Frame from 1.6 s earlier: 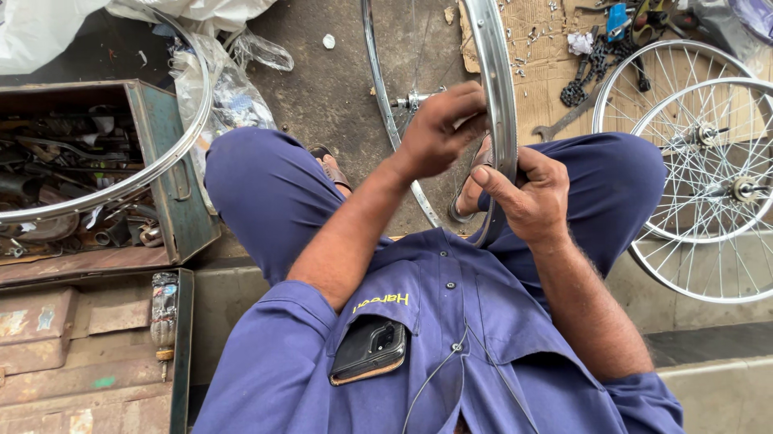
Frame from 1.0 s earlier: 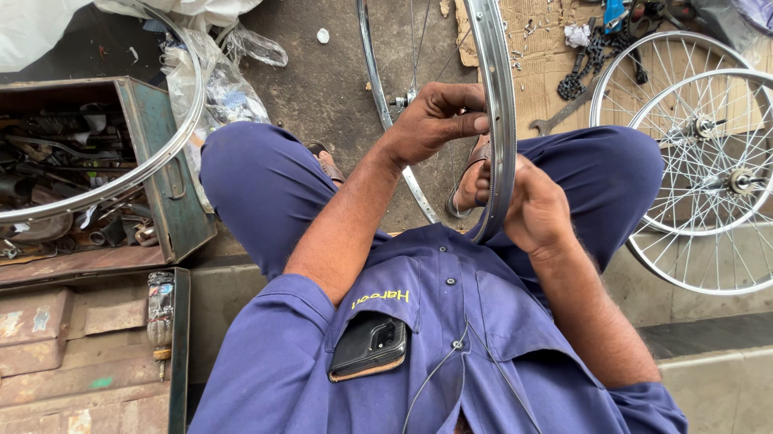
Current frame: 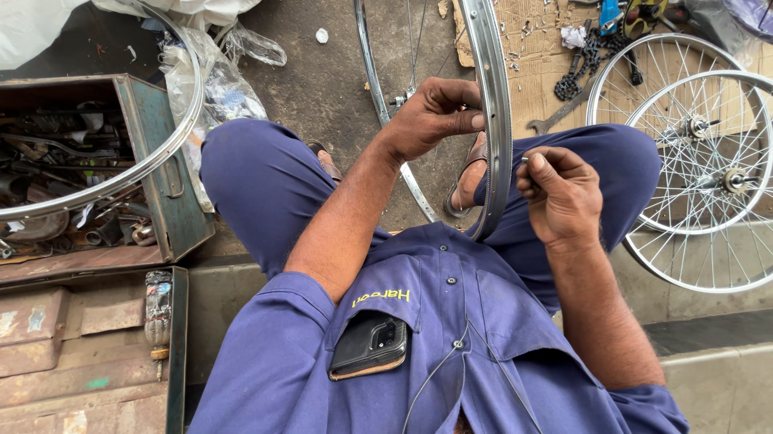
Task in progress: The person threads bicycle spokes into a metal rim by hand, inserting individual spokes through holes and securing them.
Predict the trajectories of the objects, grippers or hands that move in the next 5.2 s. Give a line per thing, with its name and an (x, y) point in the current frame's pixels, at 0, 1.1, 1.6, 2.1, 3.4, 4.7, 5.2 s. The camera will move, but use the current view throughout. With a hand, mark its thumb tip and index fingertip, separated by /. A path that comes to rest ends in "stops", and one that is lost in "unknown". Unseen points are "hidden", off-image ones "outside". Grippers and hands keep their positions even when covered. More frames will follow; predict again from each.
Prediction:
silver bicycle rim with hub and loose spokes: (495, 96) (503, 85) (503, 86) (504, 84) (496, 84) (502, 96) (491, 101)
small metal spoke nipple: (525, 159) (497, 107) (497, 107) (502, 104) (493, 107) hidden hidden
left hand: (483, 122)/(492, 113) (489, 115)/(498, 113) (489, 115)/(498, 112) (488, 116)/(500, 99) (484, 110)/(503, 95) (485, 112)/(507, 95) (478, 107)/(500, 100)
right hand: (536, 158)/(533, 152) (504, 112)/(504, 100) (506, 113)/(504, 99) (510, 103)/(513, 100) (502, 114)/(506, 105) (499, 92)/(503, 90) (445, 113)/(450, 108)

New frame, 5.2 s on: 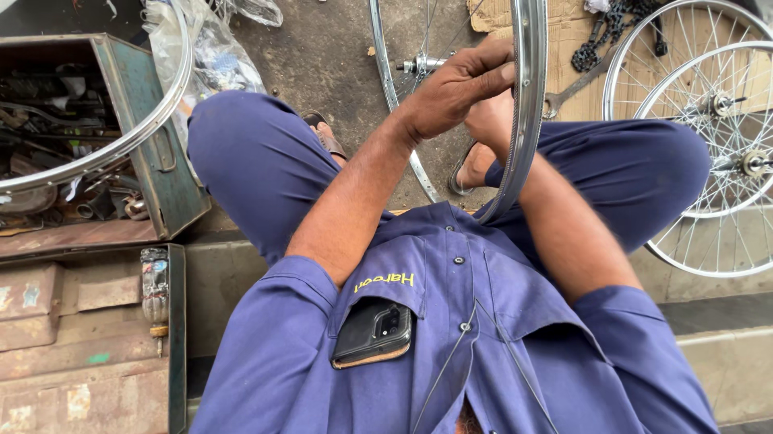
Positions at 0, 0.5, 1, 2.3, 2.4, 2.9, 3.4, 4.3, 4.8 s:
silver bicycle rim with hub and loose spokes: (530, 70) (527, 63) (532, 59) (520, 58) (525, 59) (530, 56) (525, 53) (518, 59) (524, 57)
left hand: (515, 77)/(539, 70) (504, 76)/(525, 52) (514, 68)/(528, 61) (499, 66)/(518, 51) (505, 65)/(521, 55) (505, 73)/(530, 55) (502, 78)/(525, 63) (495, 74)/(515, 61) (496, 69)/(517, 56)
right hand: (469, 81)/(474, 76) (497, 53)/(482, 69) (455, 78)/(465, 56) (464, 66)/(453, 55) (444, 70)/(453, 51) (467, 86)/(464, 75) (483, 90)/(475, 92) (449, 84)/(461, 72) (510, 38)/(498, 48)

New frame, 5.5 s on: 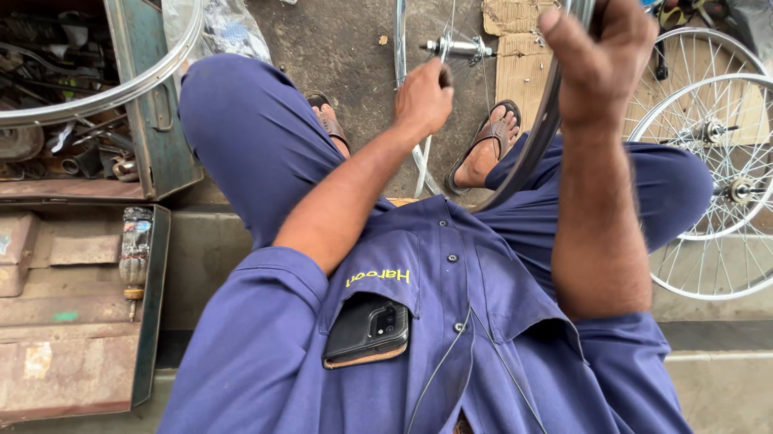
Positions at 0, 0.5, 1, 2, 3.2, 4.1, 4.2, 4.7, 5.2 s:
silver bicycle rim with hub and loose spokes: (558, 63) (566, 35) (582, 7) (604, 36) (558, 70) (553, 71) (553, 70) (558, 67) (563, 61)
small metal spoke nipple: hidden hidden hidden hidden hidden (562, 147) (570, 141) (581, 65) (556, 58)
left hand: (449, 87)/(441, 78) (545, 134)/(525, 87) (551, 133)/(528, 83) (540, 141)/(539, 92) (537, 75)/(557, 65) (534, 73)/(555, 67) (534, 73)/(557, 65) (538, 69)/(563, 59) (540, 63)/(562, 61)
right hand: (553, 8)/(565, 28) (501, 37)/(494, 42) (447, 47)/(451, 43) (549, 130)/(529, 122) (504, 203)/(502, 190) (572, 165)/(571, 154) (582, 161)/(581, 148) (590, 68)/(589, 65) (568, 61)/(571, 53)

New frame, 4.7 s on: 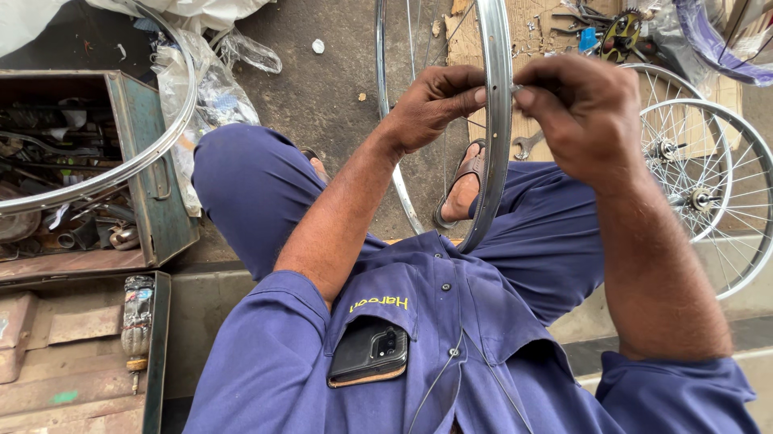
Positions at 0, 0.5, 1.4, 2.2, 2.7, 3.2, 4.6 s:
silver bicycle rim with hub and loose spokes: (499, 94) (501, 88) (503, 95) (492, 125) (489, 107) (490, 108) hidden
small metal spoke nipple: (515, 88) (495, 86) (497, 90) hidden hidden hidden hidden
left hand: (484, 97)/(501, 88) (484, 92)/(501, 90) (486, 98)/(503, 93) (471, 95)/(491, 80) (470, 103)/(487, 98) (472, 109)/(487, 99) unknown
right hand: (522, 89)/(520, 87) (504, 86)/(505, 80) (511, 90)/(508, 85) (505, 118)/(512, 89) (501, 137)/(507, 101) (498, 136)/(501, 102) unknown

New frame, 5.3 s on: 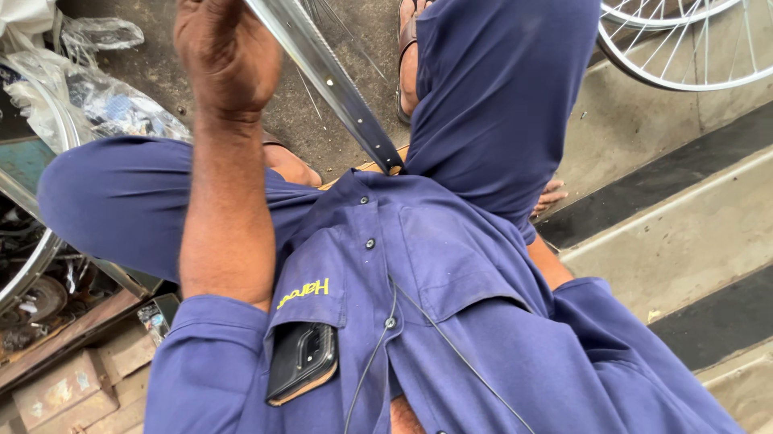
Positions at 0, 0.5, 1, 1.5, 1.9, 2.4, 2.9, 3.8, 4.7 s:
silver bicycle rim with hub and loose spokes: hidden (272, 65) outside outside outside outside outside outside outside
right hand: (548, 146)/(561, 144) (553, 132)/(585, 121) (542, 133)/(554, 126) (533, 129)/(534, 127) (570, 137)/(574, 134) (601, 77)/(595, 63) outside outside outside

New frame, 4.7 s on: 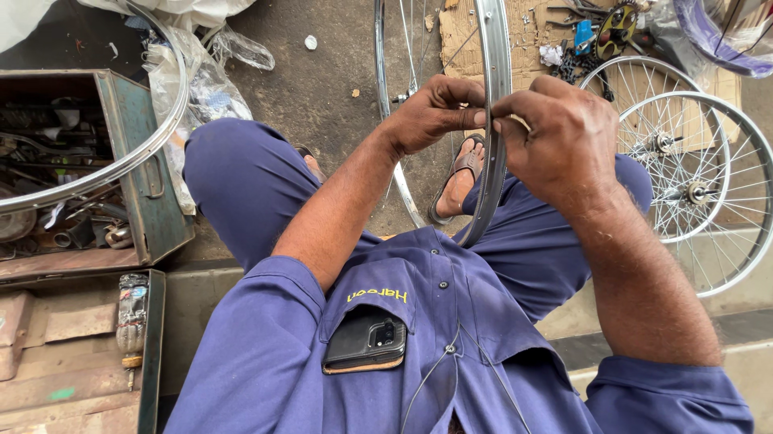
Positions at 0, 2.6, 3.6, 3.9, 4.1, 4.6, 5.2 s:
silver bicycle rim with hub and loose spokes: (498, 89) (494, 133) (491, 111) (491, 105) (496, 74) (506, 49) (517, 61)
left hand: (486, 119)/(494, 117) (483, 119)/(492, 82) (423, 102)/(408, 99) (457, 152)/(445, 161) (498, 170)/(472, 148) (507, 170)/(466, 136) (508, 164)/(480, 137)
right hand: (500, 118)/(501, 113) (480, 70)/(511, 74) unknown

